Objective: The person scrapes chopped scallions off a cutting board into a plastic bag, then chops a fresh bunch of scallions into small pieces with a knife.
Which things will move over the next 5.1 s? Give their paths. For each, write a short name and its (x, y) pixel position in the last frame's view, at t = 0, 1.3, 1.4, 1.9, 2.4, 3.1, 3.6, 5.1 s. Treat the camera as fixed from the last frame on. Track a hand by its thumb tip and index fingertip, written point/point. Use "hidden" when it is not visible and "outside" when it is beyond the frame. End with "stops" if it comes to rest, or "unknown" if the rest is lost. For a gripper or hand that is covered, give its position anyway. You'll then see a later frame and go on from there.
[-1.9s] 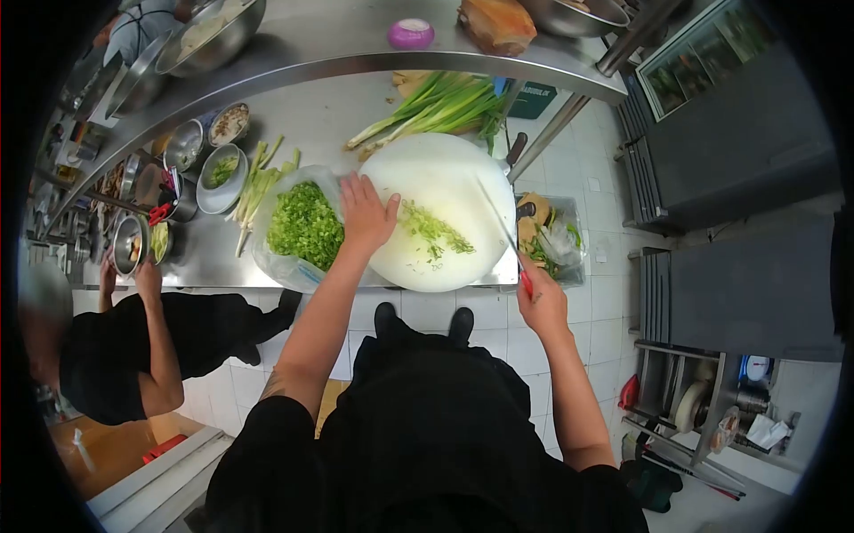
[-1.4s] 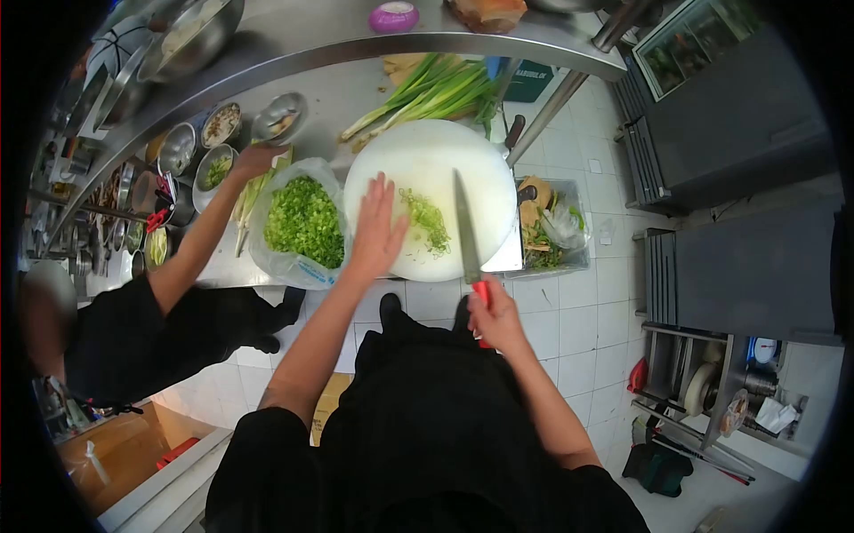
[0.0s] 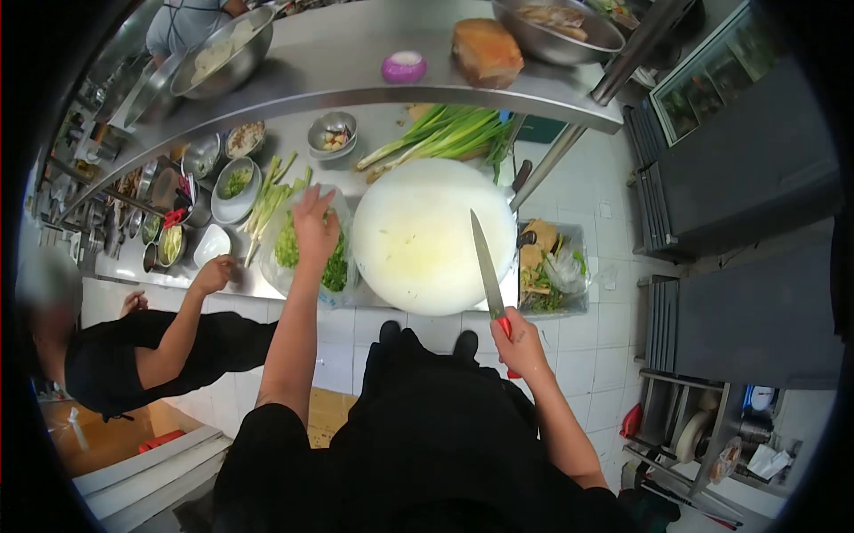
red-handled chef's knife: (491, 286) (494, 259) (478, 260) (395, 261) (387, 280) (553, 232) (502, 274) (460, 269)
bunch of scallions: hidden (446, 182) (441, 186) (430, 198) (429, 201) (434, 200) (441, 187) (453, 197)
left hand: (322, 209)/(328, 189) (412, 270)/(405, 250) (406, 280)/(398, 261) (401, 300)/(390, 297) (397, 302)/(393, 300) (492, 296)/(486, 293) (428, 247)/(423, 233) (418, 266)/(411, 250)
right hand: (491, 324)/(499, 326) (516, 309)/(514, 285) (502, 303)/(502, 277) (425, 298)/(432, 289) (414, 303)/(426, 296) (552, 291)/(552, 288) (526, 318)/(532, 304) (498, 306)/(510, 300)

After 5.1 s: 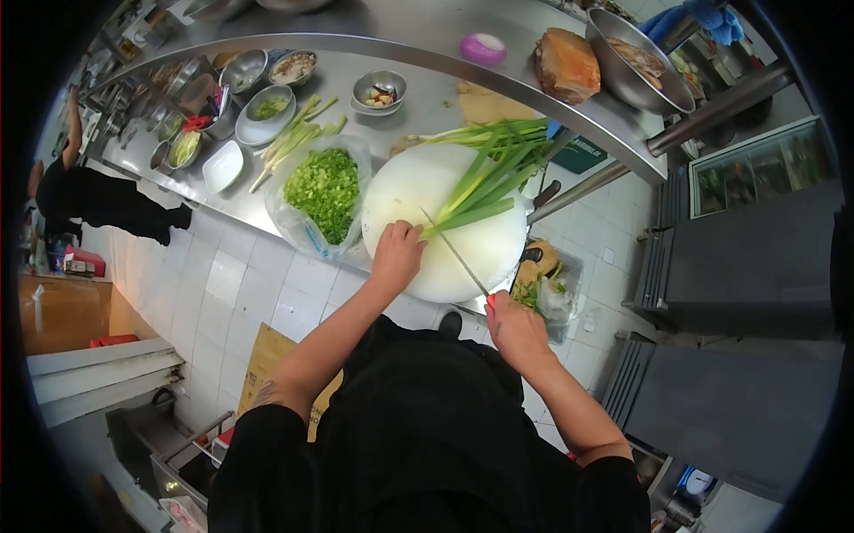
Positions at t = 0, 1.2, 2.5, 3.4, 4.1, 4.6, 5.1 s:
red-handled chef's knife: (462, 261) (489, 269) (520, 307) (527, 322) (524, 324) (536, 321) (485, 277)
bunch of scallions: (478, 191) (476, 182) (492, 178) (506, 191) (499, 196) stops
bunch of scallions: hidden hidden hidden hidden (468, 142) (469, 138) (447, 165)
left hand: (421, 246)/(420, 228) (399, 211)/(415, 205) (466, 225)/(467, 174) (478, 200)/(484, 160) (430, 119)/(429, 118) (418, 107)/(422, 95) (393, 250)/(389, 227)
right hand: (487, 308)/(500, 307) (503, 315)/(509, 302) (505, 350)/(513, 343) (512, 362)/(521, 357) (509, 366)/(518, 361) (528, 358)/(538, 351) (504, 328)/(510, 313)

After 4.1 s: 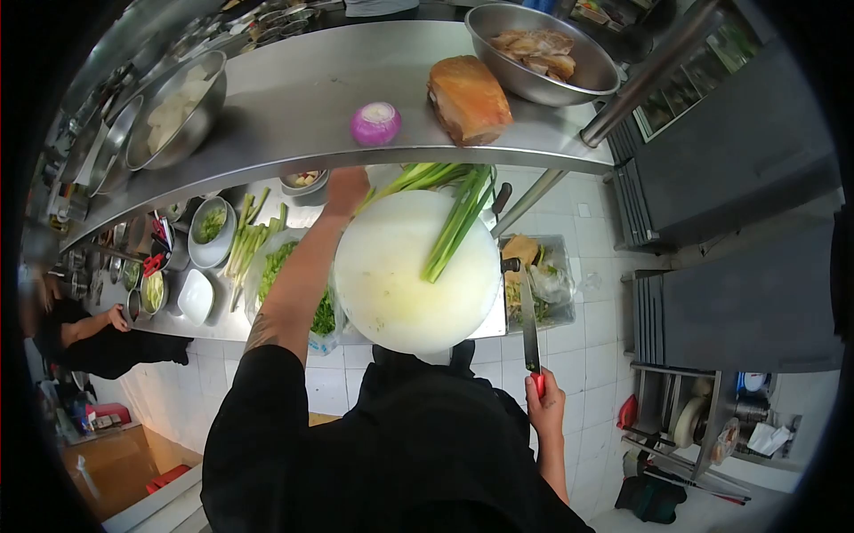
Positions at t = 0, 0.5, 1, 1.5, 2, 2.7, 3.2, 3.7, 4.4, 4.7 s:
red-handled chef's knife: (528, 330) (539, 322) (475, 305) (413, 332) (458, 310) (437, 294) (423, 284) (426, 296) stops
bunch of scallions: (407, 179) (405, 179) (395, 220) (388, 245) (390, 242) (398, 219) stops
left hand: (361, 176)/(360, 175) (344, 176)/(342, 163) (382, 320)/(368, 301) (384, 350)/(378, 351) (386, 366)/(382, 365) (365, 312)/(364, 298) (365, 313)/(361, 298) (391, 322)/(397, 304) (237, 269)/(232, 259) (254, 232)/(248, 222)
right hand: (530, 378)/(536, 370) (544, 364)/(550, 353) (510, 351)/(511, 334) (455, 370)/(457, 356) (492, 365)/(496, 350) (465, 343)/(471, 334) (456, 326)/(467, 319) (468, 324)/(463, 304) (551, 327)/(549, 322) (484, 327)/(487, 316)

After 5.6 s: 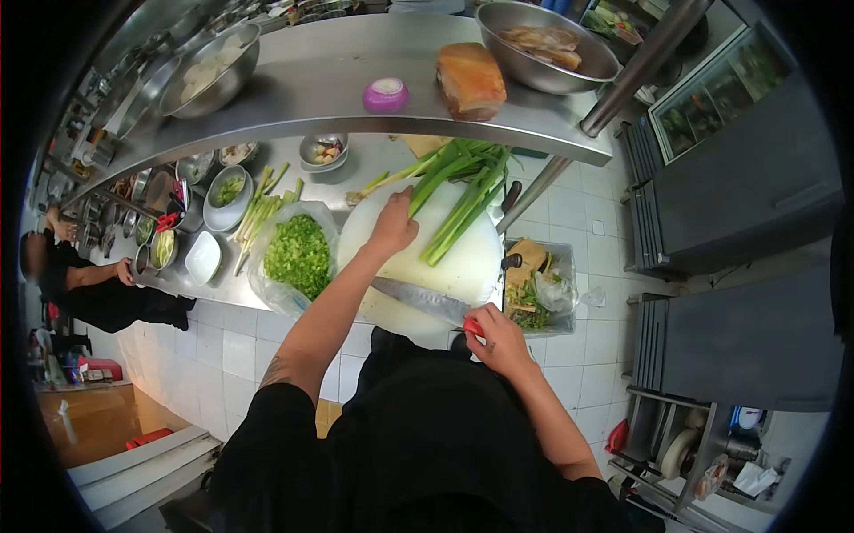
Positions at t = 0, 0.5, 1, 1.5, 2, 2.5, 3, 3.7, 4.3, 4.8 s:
red-handled chef's knife: (434, 305) (444, 313) (448, 321) (457, 324) (477, 310) (400, 293) (462, 285) (436, 293) (426, 279) (423, 288)
bunch of scallions: (438, 173) (451, 196) (445, 216) stops
bunch of scallions: hidden hidden (424, 166) (419, 162) (413, 182) (392, 207) (390, 212) (396, 207) (407, 200) (409, 202)
left hand: (410, 221)/(408, 185) (423, 225)/(431, 204) (387, 179)/(386, 174) (369, 157)/(378, 138) (363, 255)/(363, 230) (357, 306)/(350, 302) (384, 327)/(378, 321) (360, 286)/(354, 272) (352, 286)/(351, 272) (299, 257)/(293, 241)
right hand: (470, 336)/(470, 318) (475, 349)/(478, 331) (473, 356)/(477, 342) (492, 358)/(491, 339) (510, 350)/(510, 336) (425, 347)/(430, 333) (477, 347)/(483, 335) (459, 343)/(467, 331) (452, 319)/(458, 306) (460, 323)/(452, 299)

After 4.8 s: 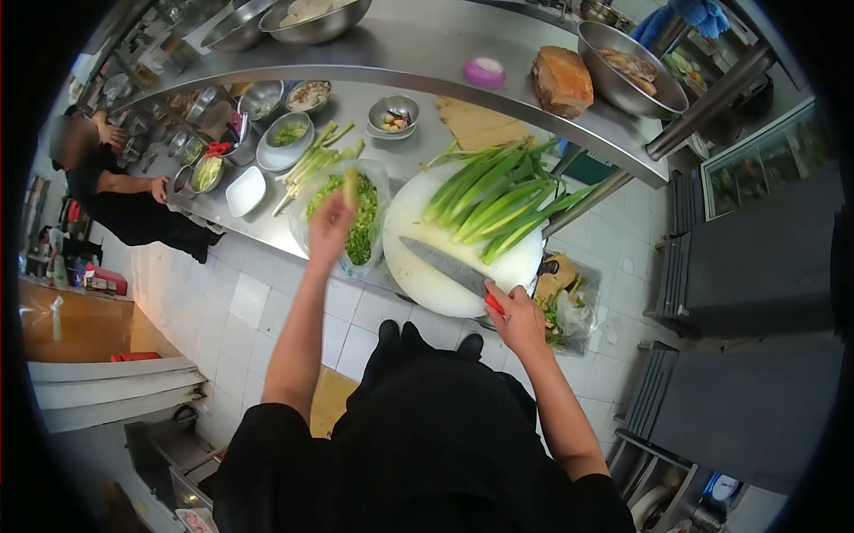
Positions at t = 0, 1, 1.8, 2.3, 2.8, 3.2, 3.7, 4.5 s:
red-handled chef's knife: (458, 272) (534, 329) (551, 318) (540, 332) (547, 322) (545, 329) (552, 313) (490, 309)
bunch of scallions: (470, 184) (491, 171) (486, 196) stops
bunch of scallions: hidden (458, 153) (483, 151) (475, 160) (464, 148) (470, 158) (466, 139) (454, 170)
left hand: (350, 207)/(348, 191) (463, 212)/(460, 177) (464, 164)/(460, 149) (459, 169)/(456, 148) (453, 151)/(449, 135) (441, 166)/(442, 144) (426, 155)/(426, 137) (418, 235)/(416, 220)
right hand: (489, 311)/(488, 285) (519, 372)/(531, 363) (540, 359)/(549, 350) (521, 379)/(532, 371) (533, 366)/(544, 358) (530, 372)/(541, 364) (545, 357)/(554, 346) (503, 357)/(509, 344)

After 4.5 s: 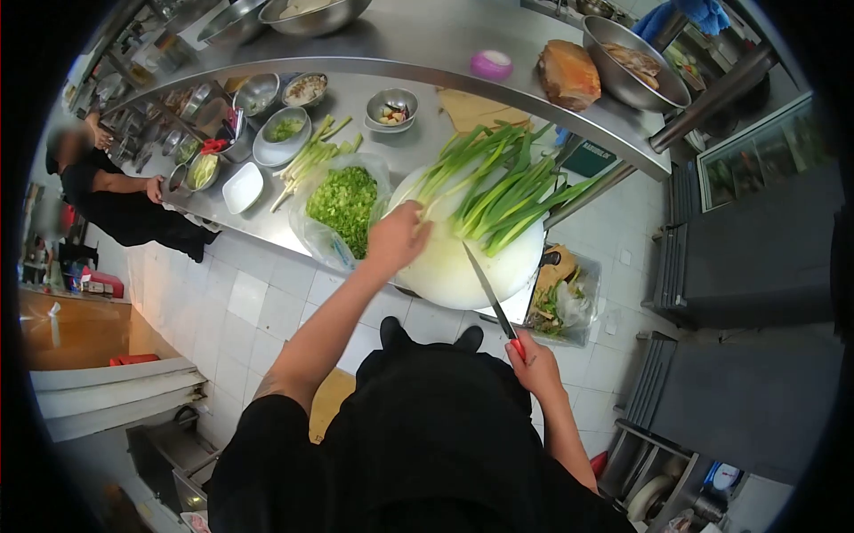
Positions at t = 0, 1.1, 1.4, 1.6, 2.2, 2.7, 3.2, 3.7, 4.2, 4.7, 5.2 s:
red-handled chef's knife: (494, 301) (462, 287) (545, 261) (520, 294) (472, 281) (464, 284) (483, 307) (492, 299) (505, 278) (539, 297) (530, 300)
bunch of scallions: (456, 163) (436, 177) (436, 177) (436, 177) (436, 177) (436, 177) (436, 177) (448, 164) stops
left hand: (421, 227)/(419, 213) (410, 284)/(406, 282) (471, 303)/(469, 288) (433, 239)/(440, 218) (391, 278)/(401, 262) (393, 287)/(400, 268) (297, 183)/(298, 172) (400, 226)/(405, 218) (447, 227)/(444, 210) (430, 230)/(436, 205) (460, 223)/(474, 203)
right hand: (508, 348)/(514, 336) (502, 316)/(512, 311) (559, 318)/(563, 312) (537, 339)/(545, 335) (496, 326)/(502, 320) (493, 326)/(503, 322) (508, 349)/(521, 349) (511, 344)/(522, 345) (512, 305)/(509, 312) (539, 326)/(535, 331) (532, 336)/(529, 336)

